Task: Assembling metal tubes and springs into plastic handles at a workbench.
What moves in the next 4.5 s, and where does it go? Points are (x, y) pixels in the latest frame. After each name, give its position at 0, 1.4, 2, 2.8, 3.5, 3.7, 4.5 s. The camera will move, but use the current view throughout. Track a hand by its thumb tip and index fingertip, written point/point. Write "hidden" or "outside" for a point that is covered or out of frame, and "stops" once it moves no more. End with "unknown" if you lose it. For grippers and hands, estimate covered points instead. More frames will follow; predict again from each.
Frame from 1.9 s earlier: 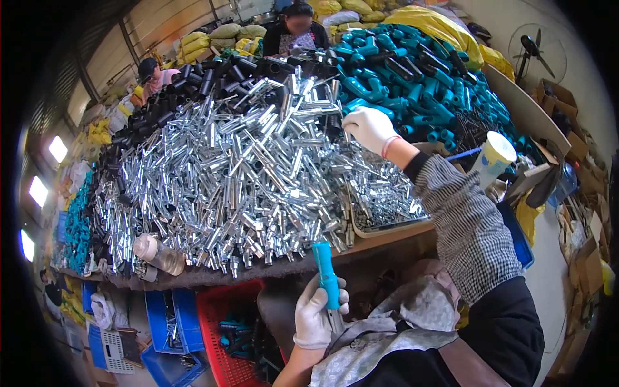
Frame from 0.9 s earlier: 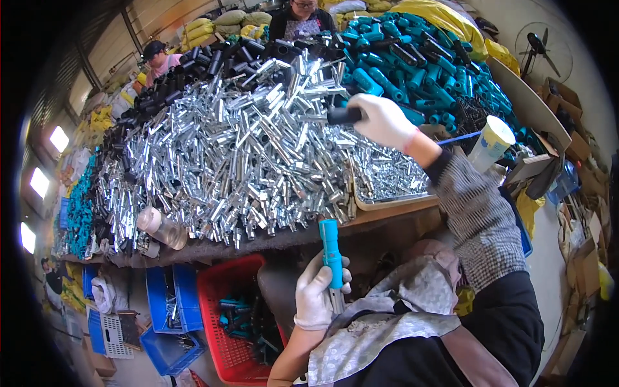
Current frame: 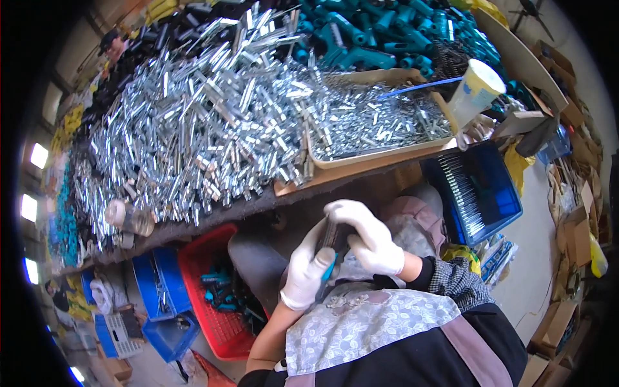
teal housing with metal barrel: (328, 269) (328, 210) (324, 214) (312, 258) (301, 300) (305, 287) (305, 270)
black grip sleeve: (334, 238) (321, 227) (316, 228) (325, 241) (329, 289) (328, 281) (316, 258)
dark coil spring: hidden (344, 198) (335, 197) (343, 216) hidden hidden hidden
teal pistol-grip handle: hidden hidden hidden (382, 185) (370, 233) (373, 235) (349, 235)
left hand: (331, 252)/(332, 228) (335, 242)/(318, 215) (332, 242)/(312, 214) (337, 257)/(318, 227) (324, 302)/(332, 279) (326, 299)/(329, 272) (313, 270)/(305, 259)
right hand: (360, 236)/(335, 217) (360, 179)/(355, 173) (348, 67)/(351, 57) (396, 207)/(397, 167) (369, 278)/(351, 282) (369, 267)/(349, 265) (378, 220)/(342, 203)

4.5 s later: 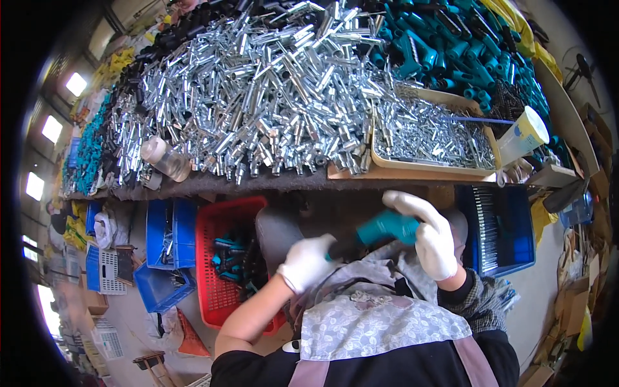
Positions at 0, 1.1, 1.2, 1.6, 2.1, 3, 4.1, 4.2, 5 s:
teal housing with metal barrel: (331, 255) hidden hidden (328, 276) (354, 245) (358, 247) (375, 252) stops
black grip sleeve: (345, 247) (328, 243) (335, 256) (345, 272) (367, 260) hidden hidden hidden hidden
teal pistol-grip handle: (395, 227) (353, 224) (353, 247) (389, 260) (384, 279) (422, 242) (435, 246) (436, 246) (435, 239)
metal nozzle fitting: hidden hidden hidden hidden (238, 173) (308, 236) (333, 245) (331, 240) (338, 245)
left hand: (339, 257)/(334, 245) (336, 263)/(332, 250) (336, 268)/(334, 256) (331, 272)/(331, 263) (246, 179)/(238, 169) (314, 234)/(313, 228) (328, 246)/(331, 237) (329, 249)/(334, 239) (340, 254)/(344, 241)
right hand: (426, 220)/(395, 197) (403, 237)/(380, 222) (392, 244)/(371, 227) (375, 223)/(370, 218) (347, 260)/(345, 247) (351, 256)/(345, 230) (361, 258)/(358, 240) stops

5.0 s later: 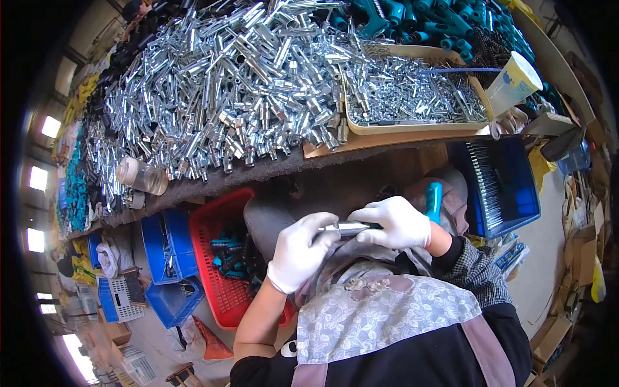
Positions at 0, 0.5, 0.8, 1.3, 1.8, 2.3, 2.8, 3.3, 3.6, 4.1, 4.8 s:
teal housing with metal barrel: (373, 227) (368, 207) (353, 224) hidden hidden hidden (220, 288) hidden hidden hidden hidden
black grip sleeve: hidden (350, 224) hidden hidden hidden hidden (213, 291) hidden hidden hidden hidden
teal pistol-grip handle: (433, 205) (320, 250) (341, 243) (361, 232) (358, 228) (353, 221) (200, 301) hidden hidden hidden hidden
metal nozzle fitting: (329, 229) (390, 184) hidden hidden hidden hidden hidden hidden hidden hidden hidden
left hand: (333, 238)/(334, 224) (330, 264)/(328, 223) (346, 247)/(345, 221) (364, 234)/(356, 215) (362, 229)/(354, 222) (353, 232)/(348, 216) (208, 312)/(198, 300) (262, 283)/(255, 280) (246, 230)/(242, 217) (293, 150)/(295, 129) (259, 38)/(242, 31)
right hand: (360, 242)/(352, 220) (383, 178)/(375, 181) (348, 227)/(349, 226) (356, 215)/(357, 220) (347, 202)/(346, 196) (356, 192)/(349, 190) (373, 200)/(366, 204) (368, 209)/(362, 212) (397, 152)/(380, 150) (456, 102)/(463, 103) (489, 91)/(487, 87)

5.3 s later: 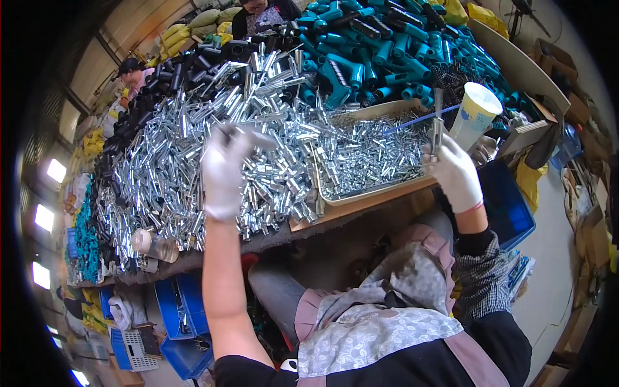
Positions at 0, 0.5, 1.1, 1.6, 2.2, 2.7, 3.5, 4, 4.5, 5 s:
silver outer tube: (250, 137) (330, 266) (324, 271) (330, 264) (351, 292) (354, 287) (341, 273) (310, 282) (311, 297) (319, 301)
stepped metal inner tube: (437, 131) (337, 255) (348, 275) (364, 265) (368, 287) (369, 276) (352, 251) (320, 264) (329, 281) (339, 288)
small coil spring: hidden hidden hidden (381, 264) hidden hidden (358, 238) (326, 250) (341, 270) (353, 279)
thin metal needle rod: hidden hidden hidden hidden hidden (472, 228) (373, 264) (346, 279) (381, 249) (373, 264)
left hand: (253, 135)/(251, 133) (345, 267)/(333, 258) (329, 272)/(319, 260) (313, 263)/(309, 242) (359, 299)/(359, 286) (358, 290)/(355, 279) (350, 279)/(340, 263) (316, 284)/(312, 270) (323, 298)/(315, 282) (331, 302)/(324, 289)
right hand: (439, 144)/(427, 136) (337, 271)/(337, 246) (426, 145)/(427, 140) (388, 256)/(376, 255) (388, 271)/(381, 269) (473, 230)/(470, 224) (380, 264)/(379, 256) (351, 284)/(347, 276) (393, 249)/(392, 244) (380, 264)/(379, 259)

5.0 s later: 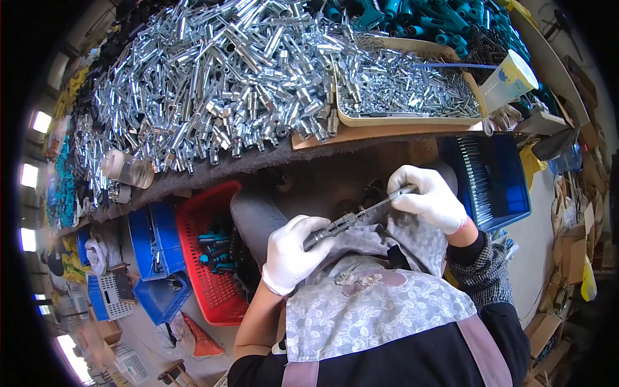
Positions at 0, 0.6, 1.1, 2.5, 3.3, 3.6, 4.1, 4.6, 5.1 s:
silver outer tube: (317, 237) (326, 241) (332, 230) (321, 217) (337, 239) (333, 248) hidden hidden hidden
stepped metal inner tube: (342, 223) (353, 230) (357, 213) (342, 203) hidden hidden hidden hidden hidden
small coil spring: (360, 215) hidden hidden (355, 191) hidden hidden hidden hidden hidden
thin metal needle rod: (386, 201) (370, 221) (372, 203) (371, 178) hidden hidden hidden hidden hidden
teal slotted housing: hidden hidden hidden hidden (377, 226) (364, 237) (357, 245) (369, 219) (354, 222)
left hand: (331, 239)/(325, 224) (343, 247)/(337, 230) (343, 236)/(336, 217) (331, 223)/(324, 209) (354, 247)/(344, 220) (354, 259)/(352, 232) (369, 261)/(370, 229) (364, 239)/(360, 208) (349, 239)/(347, 213)
right hand: (395, 202)/(393, 197) (367, 233)/(368, 215) (379, 228)/(370, 208) (434, 25)/(431, 23) (388, 236)/(387, 216) (373, 244)/(365, 224) (363, 248)/(352, 219) (401, 103)/(402, 104) (373, 202)/(369, 199)

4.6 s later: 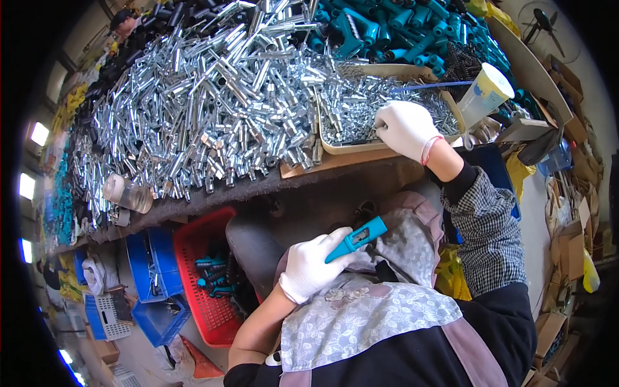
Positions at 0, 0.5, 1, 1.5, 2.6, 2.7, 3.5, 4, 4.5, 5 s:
teal slotted housing: (356, 239) (341, 243) (333, 247) (342, 246) (344, 234) (344, 234) (343, 236) (343, 230) (332, 240) (334, 242)
left hand: (352, 258)/(347, 230) (338, 259)/(334, 234) (339, 257)/(335, 236) (344, 259)/(341, 236) (336, 253)/(332, 226) (336, 253)/(332, 226) (338, 256)/(333, 227) (332, 249)/(329, 218) (334, 252)/(331, 206) (342, 255)/(325, 212)
right hand: (381, 127)/(383, 128) (357, 223)/(353, 220) (348, 240)/(348, 237) (355, 253)/(357, 240) (364, 118)/(368, 112) (362, 123)/(366, 115) (357, 117)/(358, 117) (349, 196)/(347, 190) (341, 242)/(338, 228) (350, 241)/(342, 229)

